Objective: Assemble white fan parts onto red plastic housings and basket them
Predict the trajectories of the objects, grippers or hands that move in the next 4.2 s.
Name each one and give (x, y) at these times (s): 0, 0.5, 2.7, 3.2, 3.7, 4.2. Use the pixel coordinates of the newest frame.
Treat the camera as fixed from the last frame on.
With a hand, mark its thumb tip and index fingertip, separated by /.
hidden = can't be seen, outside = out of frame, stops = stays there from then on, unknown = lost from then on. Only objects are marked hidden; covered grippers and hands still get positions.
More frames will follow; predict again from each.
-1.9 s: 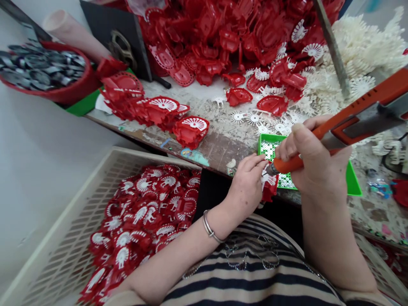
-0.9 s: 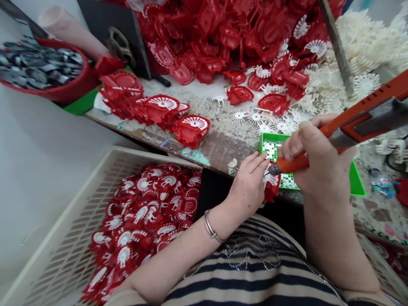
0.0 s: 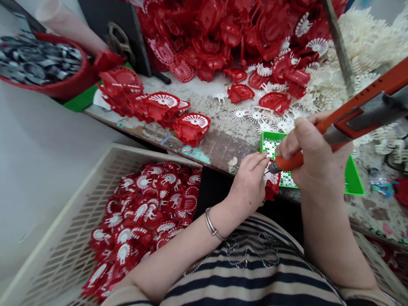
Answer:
orange electric screwdriver: (347, 122) (338, 122) (351, 153) (361, 149) (360, 168) (360, 168)
red plastic housing with white fan pattern: (194, 124) (194, 124) (190, 123) (191, 119) (261, 171) (228, 178)
left hand: (260, 169)/(272, 160) (260, 170)/(274, 162) (203, 134)/(181, 111) (201, 129)/(184, 107) (262, 184)/(254, 155) (228, 170)/(224, 151)
right hand: (292, 119)/(304, 134) (288, 119)/(298, 136) (347, 118)/(358, 130) (355, 132)/(376, 124) (283, 171)/(289, 145) (238, 148)/(235, 147)

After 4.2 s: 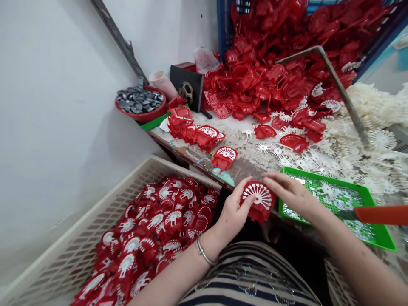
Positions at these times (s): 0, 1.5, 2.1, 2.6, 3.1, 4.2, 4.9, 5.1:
orange electric screwdriver: (379, 215) (379, 215) (379, 215) (400, 211) (397, 211) outside (383, 155) (378, 157)
red plastic housing with white fan pattern: (258, 200) (251, 201) (252, 202) (286, 202) (282, 200) (290, 208) stops
white plastic fan part: hidden (253, 198) (253, 198) (284, 198) (279, 197) (282, 203) (286, 208) (285, 208)
left hand: (253, 194)/(250, 177) (239, 186)/(246, 183) (250, 193)/(249, 185) (279, 192)/(279, 184) (274, 191)/(274, 183) (277, 199)/(273, 189) (280, 202)/(278, 193) (279, 202)/(277, 193)
right hand: (265, 177)/(259, 175) (258, 196)/(255, 187) (250, 209)/(256, 187) (367, 211)/(379, 195) (403, 213)/outside (365, 171)/(386, 181) (339, 158)/(349, 166) (335, 159)/(345, 166)

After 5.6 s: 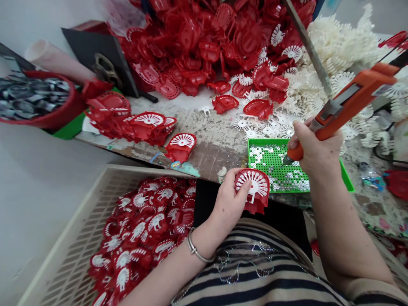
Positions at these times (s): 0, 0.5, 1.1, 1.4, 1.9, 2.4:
orange electric screwdriver: (341, 107) (342, 107) (342, 104) (335, 128) (294, 135) (285, 140)
left hand: (248, 181)/(245, 172) (248, 181)/(247, 166) (248, 181)/(252, 167) stops
right hand: (294, 122)/(305, 128) (294, 121)/(306, 129) (294, 119)/(307, 128) (301, 118)/(318, 124) (253, 136)/(278, 141) (251, 136)/(274, 144)

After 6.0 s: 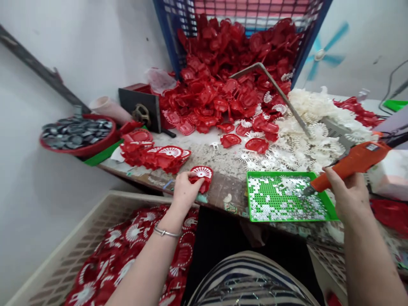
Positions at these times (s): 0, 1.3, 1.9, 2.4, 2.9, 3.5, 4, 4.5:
orange electric screwdriver: (349, 166) (358, 175) stops
red plastic housing with white fan pattern: (201, 178) (233, 213) (229, 214) (234, 211) (247, 212) (236, 227) (229, 220) (232, 230)
white plastic fan part: hidden hidden hidden hidden (345, 226) (243, 217) (237, 213) (239, 217)
left hand: (202, 177)/(195, 177) (229, 210)/(222, 199) (226, 213)/(219, 205) (226, 208)/(221, 200) (230, 200)/(237, 192) (235, 208)/(238, 200) (231, 208)/(231, 199) (235, 208)/(235, 202)
right hand: (324, 167)/(335, 164) (317, 156)/(319, 158) (290, 160)/(291, 159) (342, 145)/(336, 152) (354, 215)/(357, 206) (250, 209)/(247, 207) (232, 216)/(233, 209) (239, 233)/(235, 208)

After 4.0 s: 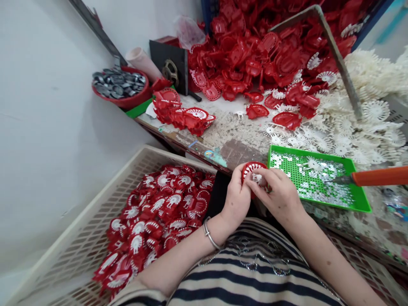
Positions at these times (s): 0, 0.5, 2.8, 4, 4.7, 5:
orange electric screwdriver: (379, 177) (379, 177) (389, 169) outside outside outside
red plastic housing with white fan pattern: (254, 177) (256, 186) (267, 184) (267, 187) (295, 186) (286, 181)
white plastic fan part: (257, 178) (257, 183) (268, 181) (268, 184) (297, 183) (288, 178)
left hand: (250, 173)/(251, 166) (255, 174)/(255, 169) (268, 175)/(265, 170) (268, 175)/(265, 173) (301, 174)/(300, 169) (288, 169)/(289, 165)
right hand: (252, 179)/(253, 174) (254, 196)/(255, 174) (400, 170)/outside (369, 126)/(375, 128) (360, 97)/(357, 105) (370, 112)/(373, 117)

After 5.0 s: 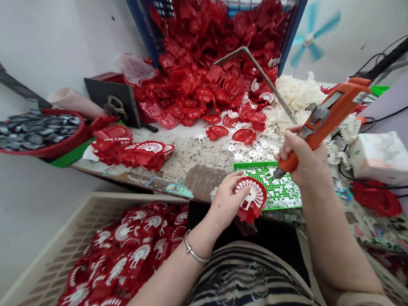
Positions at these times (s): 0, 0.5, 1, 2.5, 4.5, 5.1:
orange electric screwdriver: (321, 124) (308, 146) (307, 150) (267, 167) (265, 170) (259, 174)
red plastic housing with white fan pattern: (250, 198) (241, 210) (242, 211) (245, 213) (250, 206) (250, 207)
white plastic fan part: (251, 195) (241, 207) (243, 207) (244, 209) (249, 203) (249, 204)
left hand: (248, 187)/(249, 181) (237, 200)/(235, 194) (239, 201)/(236, 195) (235, 202)/(243, 192) (241, 196)/(246, 189) (241, 196)/(246, 189)
right hand: (284, 132)/(291, 132) (278, 155)/(286, 158) (276, 155)/(283, 163) (239, 169)/(252, 176) (238, 171)/(248, 177) (235, 172)/(246, 176)

